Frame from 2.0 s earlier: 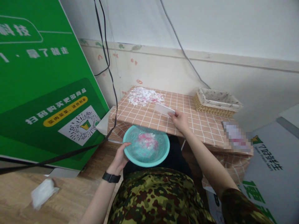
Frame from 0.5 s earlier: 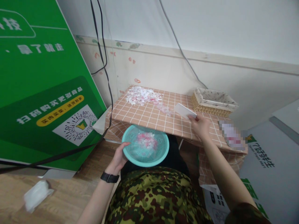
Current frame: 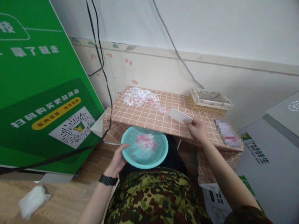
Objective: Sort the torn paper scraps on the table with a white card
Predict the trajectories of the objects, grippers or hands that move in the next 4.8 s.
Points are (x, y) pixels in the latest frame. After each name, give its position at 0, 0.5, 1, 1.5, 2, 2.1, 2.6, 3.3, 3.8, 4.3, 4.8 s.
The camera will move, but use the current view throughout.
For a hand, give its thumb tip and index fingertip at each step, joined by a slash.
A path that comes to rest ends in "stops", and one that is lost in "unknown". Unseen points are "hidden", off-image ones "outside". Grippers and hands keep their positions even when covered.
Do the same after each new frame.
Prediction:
white card: (180, 117) (175, 114) (169, 116) (163, 116) (171, 120) (169, 124) (165, 119) (180, 112) (175, 115) (173, 116) (175, 113)
teal plastic colander basket: (144, 147) (145, 148) (146, 148) (146, 149) (150, 148) (151, 148) (148, 148) (148, 148) (149, 150) (152, 153) (153, 152)
left hand: (129, 145)/(132, 143) (130, 145)/(133, 143) (131, 145)/(134, 143) (131, 145)/(134, 144) (135, 146)/(138, 144) (135, 145)/(138, 144) (133, 145)/(136, 142) (133, 145)/(136, 143) (134, 147)/(137, 145) (137, 150)/(139, 149) (138, 150)/(140, 149)
right hand: (185, 120)/(187, 123) (180, 118)/(181, 121) (175, 119)/(175, 122) (169, 118)/(170, 122) (176, 124)/(177, 127) (176, 128)/(175, 129) (171, 124)/(169, 123) (185, 115)/(187, 121) (181, 118)/(181, 121) (178, 119)/(178, 119) (179, 116)/(179, 116)

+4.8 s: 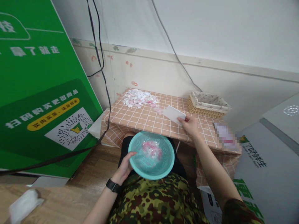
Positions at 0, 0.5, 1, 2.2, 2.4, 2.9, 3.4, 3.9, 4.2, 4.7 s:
white card: (174, 115) (171, 117) (168, 115) (159, 124) (158, 130) (172, 112) (170, 112) (167, 114) stops
teal plastic colander basket: (151, 155) (151, 155) (151, 155) (151, 153) (152, 150) (151, 152) (150, 153) (150, 153) (150, 155) (145, 156)
left hand: (137, 152)/(139, 151) (136, 152)/(139, 151) (136, 152)/(138, 152) (134, 150)/(136, 149) (135, 146)/(138, 145) (135, 147)/(138, 145) (135, 147)/(136, 146) (134, 148)/(136, 147) (134, 149)/(136, 150) (129, 154)/(131, 154)
right hand: (178, 118)/(178, 118) (175, 120)/(175, 118) (172, 118)/(171, 118) (165, 128)/(162, 126) (164, 133)/(161, 132) (177, 115)/(179, 118) (175, 114)/(177, 118) (172, 116)/(174, 120) (175, 117)/(174, 120) (174, 118)/(175, 123)

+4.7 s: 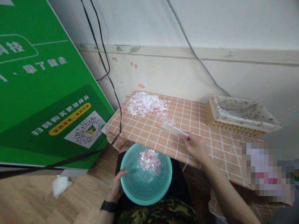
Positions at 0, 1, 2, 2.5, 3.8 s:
white card: (175, 131) (173, 135) (167, 134) (169, 145) (179, 133)
left hand: (129, 170)/(132, 169) (132, 160)/(136, 158) (127, 164)/(130, 161) (127, 164)/(131, 161) (131, 167)/(134, 163)
right hand: (183, 136)/(185, 141) (179, 141)/(182, 146) (174, 141)/(174, 144) (178, 151)/(179, 153) (187, 136)/(187, 137)

